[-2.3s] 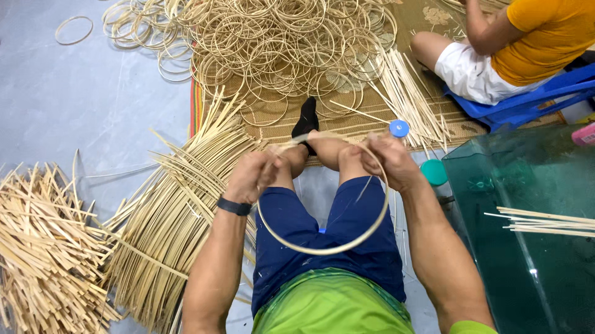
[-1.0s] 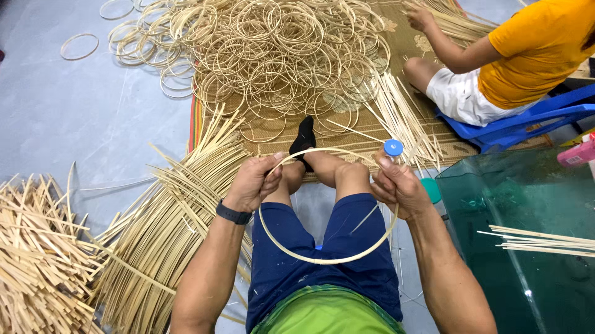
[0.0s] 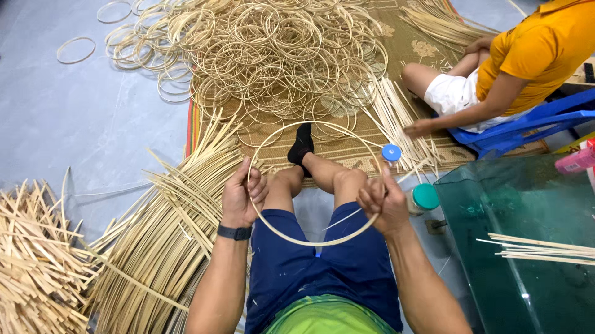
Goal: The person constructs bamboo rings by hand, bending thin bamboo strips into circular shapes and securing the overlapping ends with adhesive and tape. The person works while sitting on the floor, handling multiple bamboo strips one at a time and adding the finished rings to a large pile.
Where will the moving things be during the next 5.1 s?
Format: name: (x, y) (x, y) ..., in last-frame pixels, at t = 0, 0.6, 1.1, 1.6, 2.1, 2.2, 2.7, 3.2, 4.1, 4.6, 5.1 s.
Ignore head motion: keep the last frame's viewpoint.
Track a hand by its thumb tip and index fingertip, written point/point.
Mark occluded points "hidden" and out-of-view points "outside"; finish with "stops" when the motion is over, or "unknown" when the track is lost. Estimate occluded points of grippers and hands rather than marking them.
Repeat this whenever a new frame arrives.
bamboo strip ring: hidden hidden hidden (188, 230) (177, 226) (173, 237) (234, 261) (372, 227) (305, 232) stops
thin white binding strip: (343, 219) (340, 217) (337, 215) (333, 212) (327, 180) (320, 181) (447, 205) (541, 223) (356, 228) (329, 235) (346, 235)
left hand: (241, 159)/(252, 174) (216, 245)/(218, 247) (209, 248)/(200, 254) (220, 244)/(201, 249) (221, 243)/(213, 243) (215, 251)/(207, 251) (232, 265)/(229, 258) (227, 263)/(226, 261) (267, 190)/(267, 197) (293, 183)/(298, 190) (314, 209)/(309, 217)
right hand: (387, 166)/(375, 181) (338, 151)/(331, 152) (274, 139)/(260, 164) (252, 103)/(247, 126) (287, 190)/(266, 232) (294, 188)/(269, 226) (357, 175)/(344, 170) (519, 199)/(554, 193) (353, 203)/(337, 198) (342, 210)/(316, 206) (335, 214)/(334, 205)

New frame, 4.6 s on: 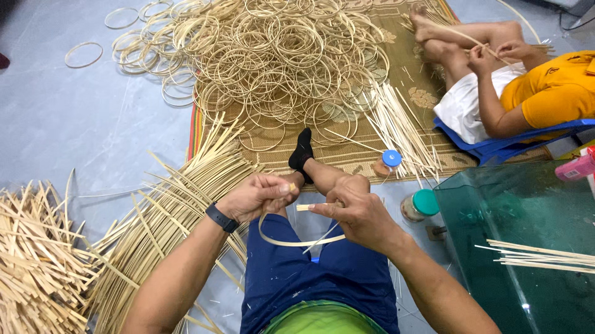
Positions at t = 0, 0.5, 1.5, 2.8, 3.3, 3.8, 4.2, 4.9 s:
bamboo strip ring: (299, 232) (302, 233) (348, 176) (352, 183) (313, 181) (365, 227) (297, 183) (349, 227)
thin white binding strip: (322, 238) (339, 238) (383, 193) (329, 193) (313, 178) (346, 238) (283, 195) (313, 193)
left hand: (288, 187)/(294, 193) (309, 212)/(305, 221) (324, 198)/(329, 198) (322, 202)/(329, 208) (322, 212)/(325, 207) (342, 250)/(347, 254) (310, 221)/(316, 217) (324, 245)/(333, 243)
right hand: (335, 214)/(309, 209) (329, 217)/(327, 209) (359, 180)/(362, 187) (333, 187)/(333, 185) (324, 201)/(326, 194) (339, 203)/(343, 214) (318, 222)/(316, 214) (317, 210)/(315, 212)

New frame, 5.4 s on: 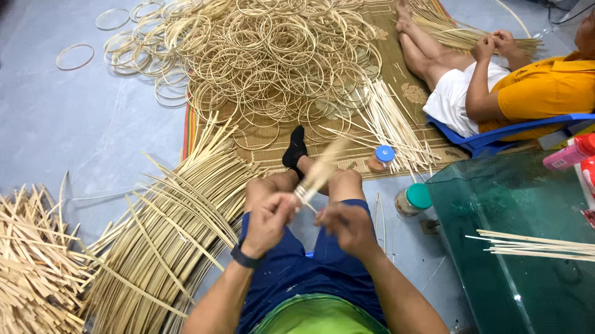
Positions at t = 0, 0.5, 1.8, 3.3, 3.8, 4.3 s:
bamboo strip ring: (319, 173) (297, 177) (336, 252) (304, 171) (319, 202) (324, 208)
thin white binding strip: (310, 206) (282, 200) (308, 186) (250, 163) (297, 192) (301, 193)
left hand: (300, 207)/(308, 209) (312, 213)/(317, 210) (308, 191)/(310, 189) (261, 161)/(258, 160) (291, 191)/(295, 183) (295, 190)/(296, 183)
right hand: (329, 215)/(321, 218) (316, 220)/(317, 211) (312, 180)/(314, 174) (387, 180)/(373, 182) (301, 200)/(305, 216) (306, 202)/(318, 214)

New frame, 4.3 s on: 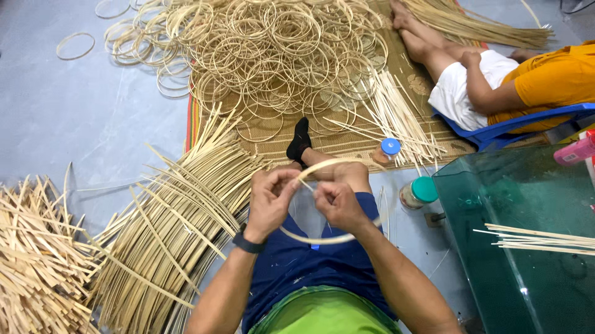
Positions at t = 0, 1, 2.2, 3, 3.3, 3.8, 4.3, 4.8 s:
bamboo strip ring: (330, 200) (304, 179) (349, 249) (327, 165) (319, 142) (321, 173) (303, 182) hidden
thin white binding strip: (307, 186) hidden (305, 198) hidden hidden hidden hidden hidden
left hand: (301, 182)/(302, 175) (282, 185)/(284, 183) (294, 165)/(298, 205) (257, 124)/(270, 142) (243, 127)/(254, 145) (258, 138)/(269, 157) (239, 159)/(253, 169) (200, 248)/(190, 254)
right hand: (312, 194)/(324, 206) (368, 171)/(367, 179) (302, 206)/(318, 196) (400, 129)/(381, 138) (400, 127)/(377, 132) (373, 121)/(369, 141) (351, 157)/(345, 158) (345, 149)/(344, 149)

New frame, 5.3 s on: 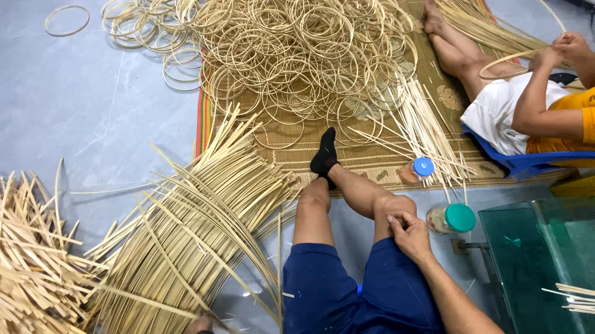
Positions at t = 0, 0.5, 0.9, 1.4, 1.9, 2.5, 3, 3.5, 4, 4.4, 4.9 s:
bamboo strip ring: (181, 278) (169, 264) (214, 240) (386, 258) (409, 292) (378, 292) (383, 291) (410, 283) (383, 234) (405, 227) (429, 230)
thin white binding strip: hidden hidden hidden hidden hidden hidden hidden hidden outside outside (564, 322)
left hand: (221, 298)/(212, 303) (216, 282)/(212, 286) (222, 261)/(223, 258) (252, 305)/(250, 301) (208, 255)/(209, 239) (388, 256)/(382, 265) (390, 278)/(382, 286) (372, 272)/(375, 278) (352, 246)/(356, 247) (379, 255)/(383, 254) (406, 264)/(408, 260)
right hand: (390, 217)/(389, 217) (384, 222)/(384, 220) (395, 217)/(393, 209) (518, 181)/(514, 178) (553, 197)/(559, 192) (416, 273)/(397, 284) (414, 292)/(416, 280) (446, 293)/(459, 274) (554, 300)/(558, 289) (469, 293)/(462, 286) (423, 271)/(422, 264)

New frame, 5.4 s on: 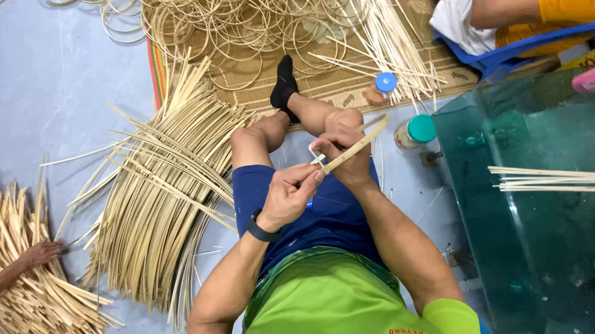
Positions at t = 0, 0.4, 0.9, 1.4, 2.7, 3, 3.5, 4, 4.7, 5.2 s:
bamboo strip ring: (349, 150) (308, 150) (358, 173) (295, 147) (369, 179) (277, 142) (350, 130) (342, 192) (281, 226) (311, 181)
thin white binding strip: (317, 156) (311, 144) (355, 144) (282, 145) (336, 175) (263, 112) (339, 119) (328, 155) (269, 159) (208, 136)
left hand: (322, 174)/(327, 174) (313, 169)/(314, 168) (334, 202)/(340, 204) (297, 172)/(304, 168) (333, 217)/(338, 216) (294, 180)/(302, 173) (306, 148)/(303, 137) (292, 167)/(295, 167) (296, 163)/(299, 173) (261, 141)/(259, 142)
right hand: (317, 142)/(319, 143) (311, 159)/(317, 151) (313, 147)/(309, 145) (299, 186)/(292, 175) (307, 164)/(305, 174) (309, 178)/(304, 169) (310, 142)/(299, 140) (299, 166)/(297, 163) (307, 167)/(309, 165) (343, 156)/(340, 144)

